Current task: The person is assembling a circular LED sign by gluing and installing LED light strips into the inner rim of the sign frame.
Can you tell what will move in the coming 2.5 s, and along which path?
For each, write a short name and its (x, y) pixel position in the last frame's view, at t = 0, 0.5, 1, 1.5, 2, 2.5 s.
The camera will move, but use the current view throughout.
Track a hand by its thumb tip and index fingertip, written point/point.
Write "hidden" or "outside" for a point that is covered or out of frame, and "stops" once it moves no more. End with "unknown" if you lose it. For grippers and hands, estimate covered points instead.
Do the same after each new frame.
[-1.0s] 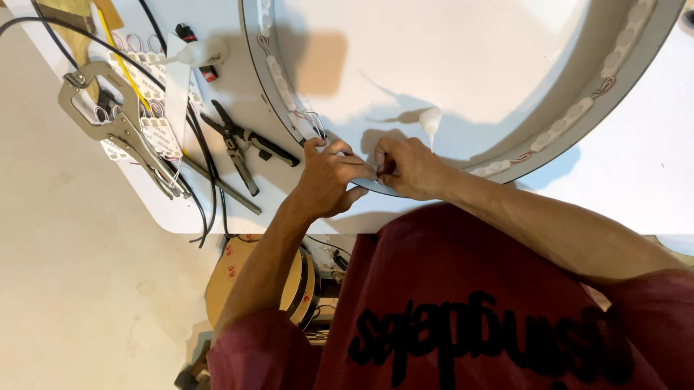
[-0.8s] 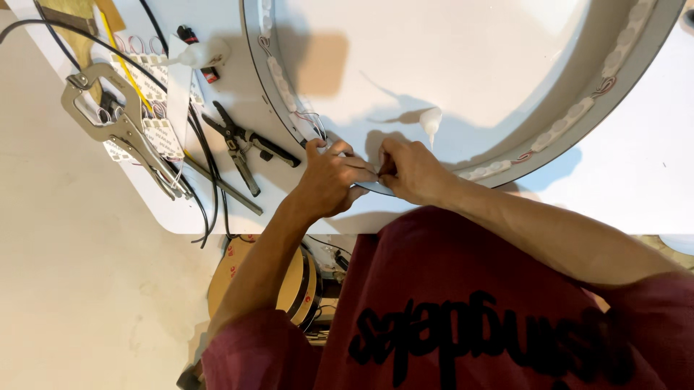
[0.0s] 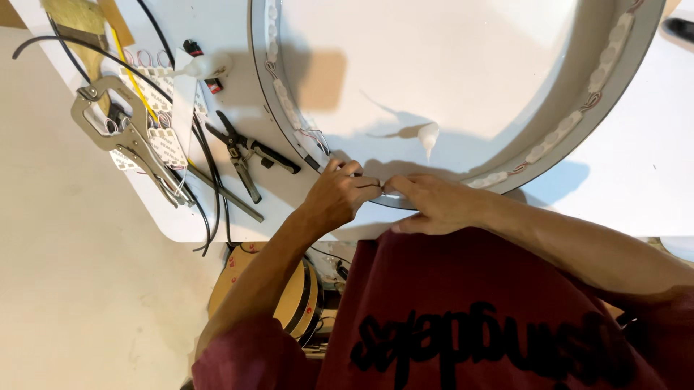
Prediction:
large round gray sign frame with LED strip: (451, 70) (464, 64) (469, 62) stops
small white glue bottle: (428, 136) (428, 136) (410, 132) (404, 179) (415, 172) (402, 175)
left hand: (367, 189)/(376, 193) (336, 149)/(341, 162) (332, 153)/(343, 164) (332, 149)/(342, 161) stops
right hand: (395, 229)/(391, 197) (355, 194)/(354, 167) (410, 144)/(412, 111) (409, 183)/(400, 170) (423, 172)/(418, 169) (409, 175)/(410, 172)

